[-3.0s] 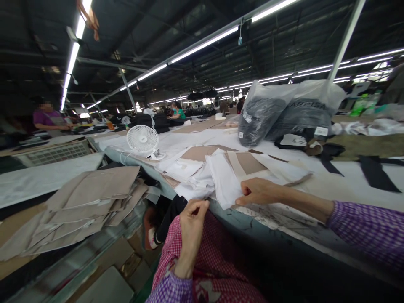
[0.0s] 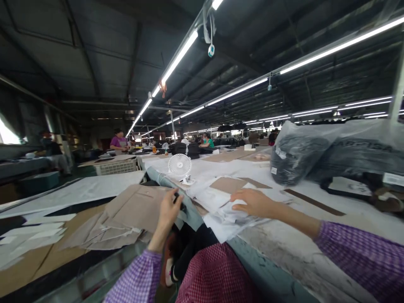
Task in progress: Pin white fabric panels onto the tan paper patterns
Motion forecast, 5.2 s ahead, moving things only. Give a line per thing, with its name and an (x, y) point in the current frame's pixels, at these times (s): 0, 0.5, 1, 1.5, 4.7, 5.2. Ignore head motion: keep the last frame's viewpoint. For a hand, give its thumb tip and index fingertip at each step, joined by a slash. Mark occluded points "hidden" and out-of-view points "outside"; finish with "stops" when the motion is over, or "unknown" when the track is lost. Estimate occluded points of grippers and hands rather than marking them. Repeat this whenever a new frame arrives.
tan fabric panel with white lining: (232, 215) (232, 215) (231, 214) (226, 215) (196, 301) (224, 295)
left hand: (180, 196)/(178, 190) (211, 211)/(214, 214) (215, 213)/(216, 218) (201, 205)/(204, 207) unknown
right hand: (235, 208)/(232, 207) (220, 203)/(220, 208) (227, 197)/(224, 199) (249, 221)/(235, 215) (246, 291)/(223, 257) (231, 256)/(226, 261)

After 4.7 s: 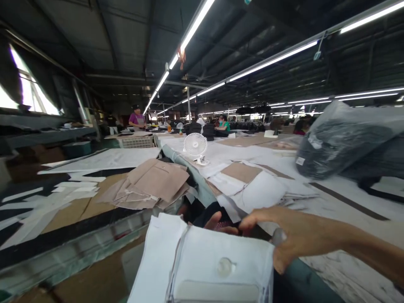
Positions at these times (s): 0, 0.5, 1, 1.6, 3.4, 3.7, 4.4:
tan fabric panel with white lining: (211, 269) (240, 272) (257, 271) (226, 248) hidden hidden (232, 245)
right hand: (268, 276)/(240, 237) (251, 239)/(244, 241) (236, 240)/(234, 239) (234, 242)/(234, 234) unknown

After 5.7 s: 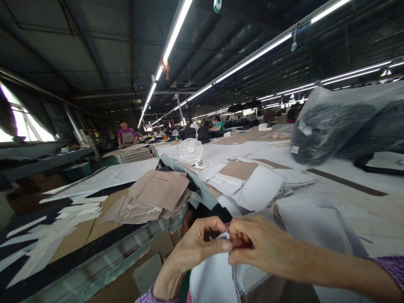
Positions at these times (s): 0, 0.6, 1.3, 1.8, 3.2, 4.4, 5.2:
tan fabric panel with white lining: (268, 274) (265, 277) (266, 276) (267, 275) (269, 280) (268, 271) (253, 251)
left hand: (237, 244)/(228, 243) (236, 259)/(228, 238) (229, 236)/(228, 240) (230, 235)/(228, 241) (228, 235)/(232, 245) (226, 235)/(231, 245) (224, 235)/(231, 236)
right hand: (230, 261)/(236, 251) (236, 249)/(235, 247) (232, 248)/(236, 246) (235, 235)/(241, 245) (237, 234)/(236, 235) (241, 238)/(238, 240) (237, 230)/(239, 239)

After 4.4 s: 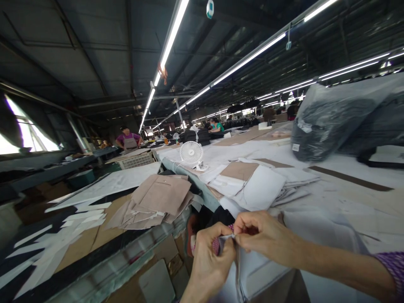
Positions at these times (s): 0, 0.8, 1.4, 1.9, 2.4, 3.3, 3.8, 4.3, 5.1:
tan fabric panel with white lining: (271, 274) (256, 254) (259, 261) (273, 270) (285, 264) (244, 243) (248, 244) (254, 246) (278, 276)
left hand: (228, 238)/(234, 248) (226, 238)/(233, 239) (226, 236)/(235, 239) (225, 237)/(228, 244) (220, 242)/(226, 250) (232, 238)/(235, 245) unknown
right hand: (243, 241)/(240, 243) (239, 233)/(241, 241) (241, 235)/(244, 241) (241, 241)/(241, 243) (243, 222)/(254, 222) (241, 243)/(244, 246) unknown

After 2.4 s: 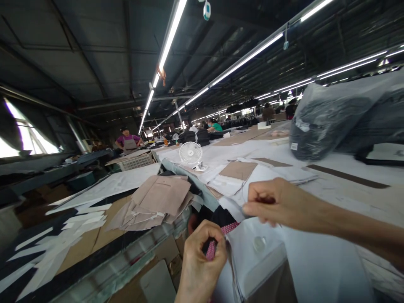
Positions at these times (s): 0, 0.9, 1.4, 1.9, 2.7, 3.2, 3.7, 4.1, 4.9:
tan fabric panel with white lining: (281, 261) (241, 242) (246, 243) (251, 244) (274, 273) (269, 283) (276, 288) (279, 289) (264, 281)
left hand: (218, 241)/(223, 248) (229, 237)/(233, 243) unknown
right hand: (239, 220)/(251, 220) (239, 242)/(241, 245) unknown

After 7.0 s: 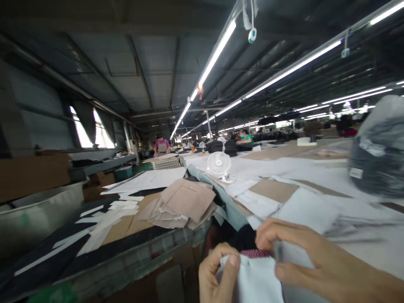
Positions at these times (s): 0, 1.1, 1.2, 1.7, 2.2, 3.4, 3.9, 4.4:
tan fabric panel with white lining: (271, 282) outside outside (261, 298) outside hidden (283, 283) (284, 294)
left hand: (236, 255)/(240, 272) (222, 249)/(229, 259) (215, 250)/(219, 243) (151, 279)/(165, 250) (242, 265)/(244, 271) unknown
right hand: (269, 267)/(264, 263) (263, 275)/(259, 282) (261, 267)/(261, 278) (264, 269)/(266, 284) (254, 265)/(254, 274) unknown

